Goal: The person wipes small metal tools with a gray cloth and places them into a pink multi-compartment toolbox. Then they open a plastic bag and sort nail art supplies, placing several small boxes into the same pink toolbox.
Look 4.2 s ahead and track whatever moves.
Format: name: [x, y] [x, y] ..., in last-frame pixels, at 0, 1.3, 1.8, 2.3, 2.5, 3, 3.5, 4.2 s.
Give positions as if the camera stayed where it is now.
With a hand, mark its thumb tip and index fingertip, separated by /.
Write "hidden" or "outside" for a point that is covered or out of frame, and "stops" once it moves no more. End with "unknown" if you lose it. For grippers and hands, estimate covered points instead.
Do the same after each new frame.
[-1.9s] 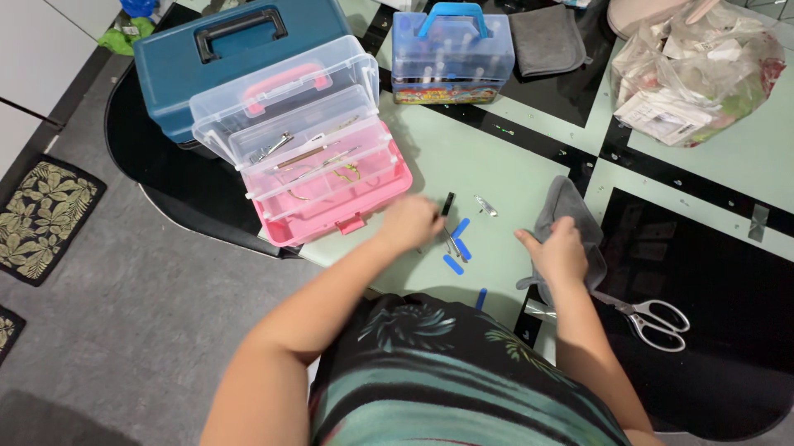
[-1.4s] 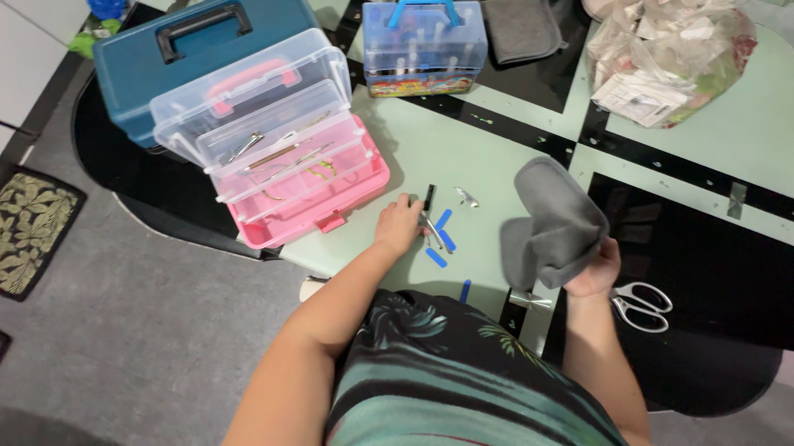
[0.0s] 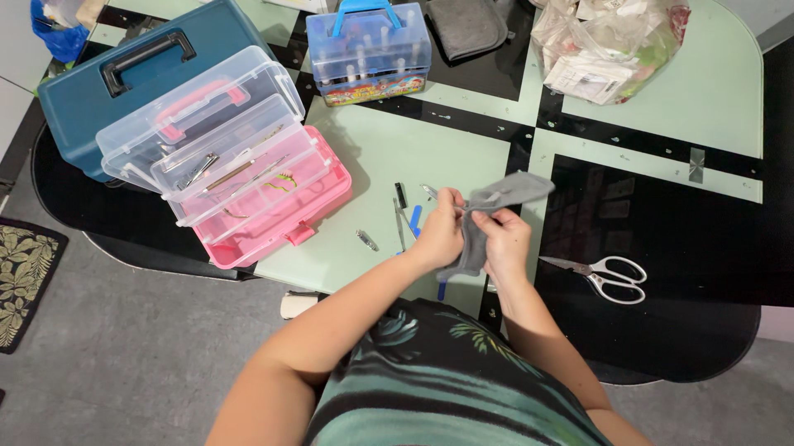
gray cloth: [486, 217] [476, 240] [499, 237] [502, 239] [496, 239] [517, 236] stops
nail file with light blue handle: [462, 209] hidden [365, 150] [282, 138] [274, 137] [267, 134] stops
metal cuticle pusher: [408, 225] [408, 225] [408, 225] [408, 225] [408, 225] [403, 234] [414, 222] [439, 218]
left hand: [458, 221]/[459, 201] [471, 216]/[463, 207] [332, 150]/[335, 151] [261, 141]/[255, 147] [252, 141]/[242, 136] [384, 262]/[382, 260] [394, 239]/[390, 233] [443, 221]/[456, 218]
right hand: [477, 211]/[478, 211] [487, 212]/[487, 225] [533, 209]/[535, 207] [533, 198]/[543, 197] [529, 205]/[541, 202] [407, 251]/[420, 239] [426, 231]/[422, 234] [574, 212]/[571, 217]

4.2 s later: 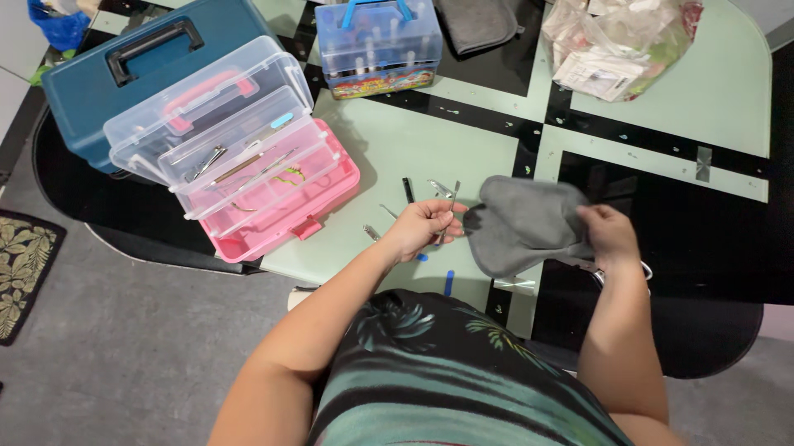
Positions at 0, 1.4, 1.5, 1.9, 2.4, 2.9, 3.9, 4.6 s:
gray cloth: [527, 225] [503, 208] [493, 209] [483, 235] [488, 244] [480, 230] [477, 206] [509, 215]
metal cuticle pusher: [449, 211] [491, 195] [489, 196] [479, 199] [467, 202] [461, 185] [500, 160] [349, 201]
left hand: [451, 214]/[463, 210] [489, 203]/[493, 206] [487, 212]/[489, 217] [485, 200]/[479, 201] [464, 185]/[455, 189] [437, 169]/[435, 174] [469, 205]/[476, 205] [341, 206]/[352, 194]
right hand: [581, 204]/[577, 209] [518, 204]/[511, 201] [497, 205]/[493, 203] [480, 209]/[472, 214] [487, 215]/[489, 223] [495, 197]/[493, 206] [483, 187]/[481, 190] [531, 171]/[540, 165]

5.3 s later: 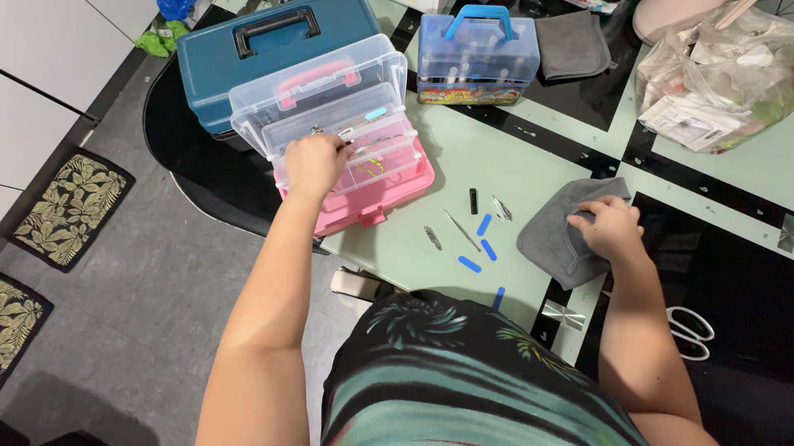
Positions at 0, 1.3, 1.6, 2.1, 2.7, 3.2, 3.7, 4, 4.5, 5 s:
gray cloth: [566, 232] [598, 248] [577, 223] [565, 223] [534, 249] [592, 219] [578, 214] [582, 234] [577, 211] [574, 199]
metal cuticle pusher: [356, 145] [384, 140] [384, 140] [384, 140] [384, 140] [384, 140] [384, 140] hidden hidden hidden
metal cuticle pusher: [462, 230] [512, 202] [541, 205] [544, 224] [512, 199] [497, 170] [534, 223] [364, 148] [365, 154] hidden
small blue nail file: [489, 249] [489, 249] [489, 249] [489, 249] [489, 249] [489, 249] [489, 249] [489, 249] [489, 249] [470, 239]
left hand: [352, 150]/[342, 150] [497, 214]/[498, 207] [534, 229]/[533, 225] [537, 233]/[532, 234] [518, 189]/[515, 189] [477, 183]/[479, 189] [507, 224]/[503, 228] [349, 156]/[339, 158] [346, 148]/[345, 141] [447, 264]/[450, 251]
right hand: [570, 221]/[582, 208] [651, 261]/[641, 231] [549, 228]/[555, 212] [587, 190]/[578, 194] [527, 216]/[530, 223] [627, 197]/[605, 192] [631, 175]/[619, 191] [598, 188]/[608, 190] [563, 221]/[565, 203] [468, 247]/[479, 240]

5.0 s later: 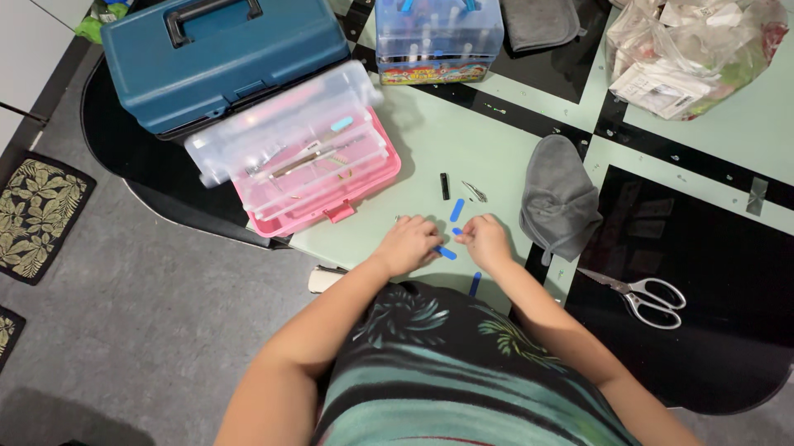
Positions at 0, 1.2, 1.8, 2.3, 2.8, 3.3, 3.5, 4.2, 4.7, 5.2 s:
pink toolbox with clear lid: [301, 155] [301, 155] [301, 155] [329, 164] [318, 161] [306, 146] [311, 141] stops
small blue nail file: [445, 253] [455, 217] hidden hidden hidden hidden hidden hidden hidden hidden
small blue nail file: [475, 284] [475, 284] [480, 278] [487, 290] [490, 239] [401, 124] [353, 92] [319, 105] [328, 95] [328, 95]
left hand: [436, 258]/[438, 245] [449, 226]/[444, 219] [396, 228]/[399, 215] [314, 213]/[291, 131] [270, 140]/[271, 119] [232, 89]/[242, 100] [229, 76]/[238, 90] [283, 127]/[279, 109] [321, 150]/[294, 121] [328, 141]/[300, 109]
right hand: [457, 239]/[467, 231] [465, 221]/[461, 213] [491, 282]/[484, 272] [496, 285]/[491, 283] [486, 247]/[481, 244] [393, 130]/[390, 120] [348, 99]/[343, 84] [329, 87]/[320, 85] [365, 96]/[339, 95] [365, 99]/[343, 93]

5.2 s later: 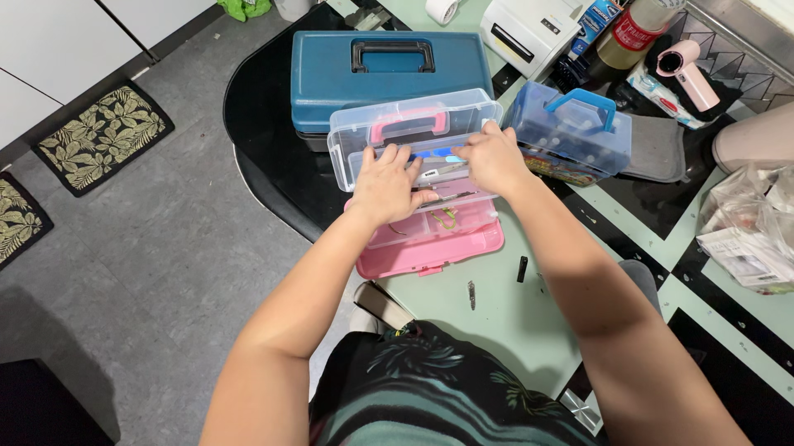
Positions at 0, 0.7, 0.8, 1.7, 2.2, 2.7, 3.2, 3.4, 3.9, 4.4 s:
gray cloth: [640, 278] [640, 278] [640, 278] [640, 278] [640, 278] [640, 322] [634, 323] [645, 332] [674, 335] [672, 359]
silver nail clipper: [471, 295] [471, 295] [476, 308] [478, 289] [496, 290] [498, 287] [541, 300] [542, 300] [499, 283] [518, 273]
silver nail clipper: [548, 281] [548, 281] [551, 287] [545, 280] [540, 291] [554, 321] stops
left hand: [436, 196]/[418, 158] [482, 274]/[482, 253] [479, 304]/[473, 299] [475, 291]/[483, 281] [490, 290]/[501, 278] [487, 266]/[520, 277] [529, 282]/[535, 285] [527, 279]/[535, 282] [486, 268]/[485, 269] [523, 270]/[496, 260]
right hand: [473, 166]/[454, 153] [556, 264]/[560, 251] [551, 286]/[563, 272] [542, 280]/[530, 272] [532, 296]/[525, 285] [613, 315]/[638, 316] [656, 354]/[659, 349] [682, 359]/[674, 346] [700, 353]/[714, 330] [713, 395]/[725, 365]

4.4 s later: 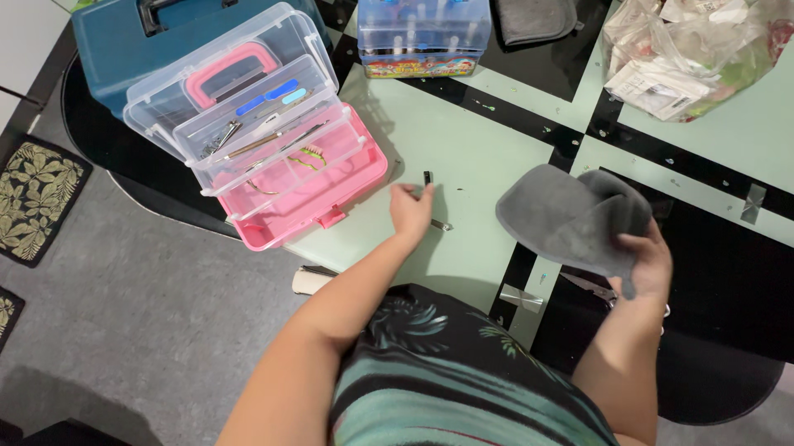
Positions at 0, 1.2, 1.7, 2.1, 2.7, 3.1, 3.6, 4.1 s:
gray cloth: [574, 221] [522, 202] [508, 211] [508, 215] [534, 216] [499, 205] [521, 201] [521, 201]
black nail clipper: [427, 180] [505, 208] [493, 200] [491, 214] [482, 184] [496, 184] [468, 182] [379, 207]
silver nail clipper: [413, 191] [397, 171] stops
left hand: [427, 186]/[402, 186] [495, 218]/[506, 220] [494, 197]/[495, 192] [489, 212]/[493, 199] [482, 201]/[491, 182] [495, 205]/[500, 200] [466, 191]/[479, 191] [385, 214]/[385, 196]
right hand: [622, 241]/[629, 206] [540, 193]/[522, 186] [513, 189]/[501, 189] [508, 195]/[502, 192] [552, 195]/[524, 182] [516, 191]/[515, 199] [494, 201]/[488, 171] [396, 199]/[391, 192]

